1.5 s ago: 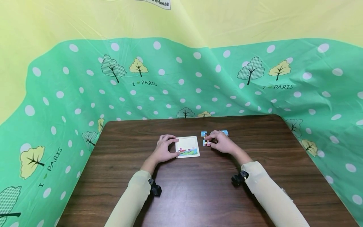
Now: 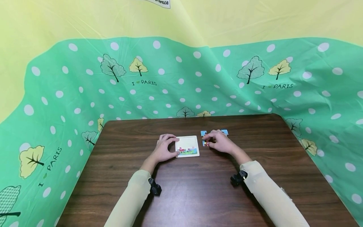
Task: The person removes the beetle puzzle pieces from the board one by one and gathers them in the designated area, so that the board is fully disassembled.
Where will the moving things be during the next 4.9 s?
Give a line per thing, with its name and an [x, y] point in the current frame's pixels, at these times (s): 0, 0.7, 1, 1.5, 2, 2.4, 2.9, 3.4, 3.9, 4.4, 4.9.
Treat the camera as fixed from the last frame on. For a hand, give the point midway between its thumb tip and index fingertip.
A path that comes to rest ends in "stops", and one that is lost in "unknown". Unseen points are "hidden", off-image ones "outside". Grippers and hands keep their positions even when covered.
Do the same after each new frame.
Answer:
right hand: [210, 142] [200, 142] [196, 144] [193, 147] stops

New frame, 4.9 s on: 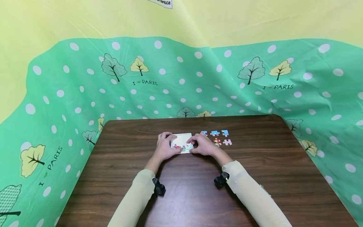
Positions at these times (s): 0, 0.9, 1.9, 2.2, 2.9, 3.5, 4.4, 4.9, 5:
blue and green puzzle corner piece: [189, 146] [191, 147] [193, 148] [197, 147] [209, 148] [221, 148] [232, 151] stops
right hand: [194, 148] [198, 146] [198, 150] [200, 150] [213, 149] [226, 149] [237, 153] stops

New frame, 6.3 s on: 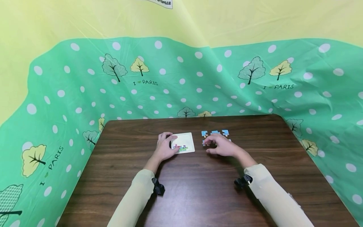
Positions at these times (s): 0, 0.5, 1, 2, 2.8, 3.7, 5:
green multicolored puzzle edge piece: [183, 148] [183, 148] [183, 148] [183, 148] [184, 148] [185, 148] [203, 146]
right hand: [211, 149] [196, 147] [188, 148] [187, 150] [187, 150] [188, 150] [207, 147]

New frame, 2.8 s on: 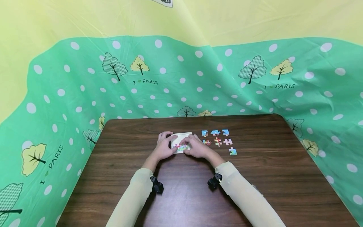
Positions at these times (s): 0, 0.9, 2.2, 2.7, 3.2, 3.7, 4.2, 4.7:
green multicolored puzzle edge piece: [184, 148] [185, 148] [203, 146] [213, 148] [220, 152] stops
right hand: [187, 150] [188, 149] [207, 146] [218, 149] [224, 153] [225, 153] [223, 151] [213, 149]

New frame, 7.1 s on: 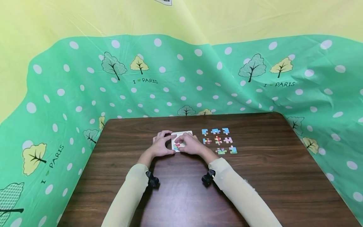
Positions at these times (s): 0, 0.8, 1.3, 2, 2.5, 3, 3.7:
red and teal puzzle corner piece: [177, 147] [178, 146] [179, 145] [187, 144] [195, 145] [205, 148] [208, 151]
right hand: [182, 147] [184, 145] [185, 144] [193, 142] [202, 143] [211, 146] [214, 149]

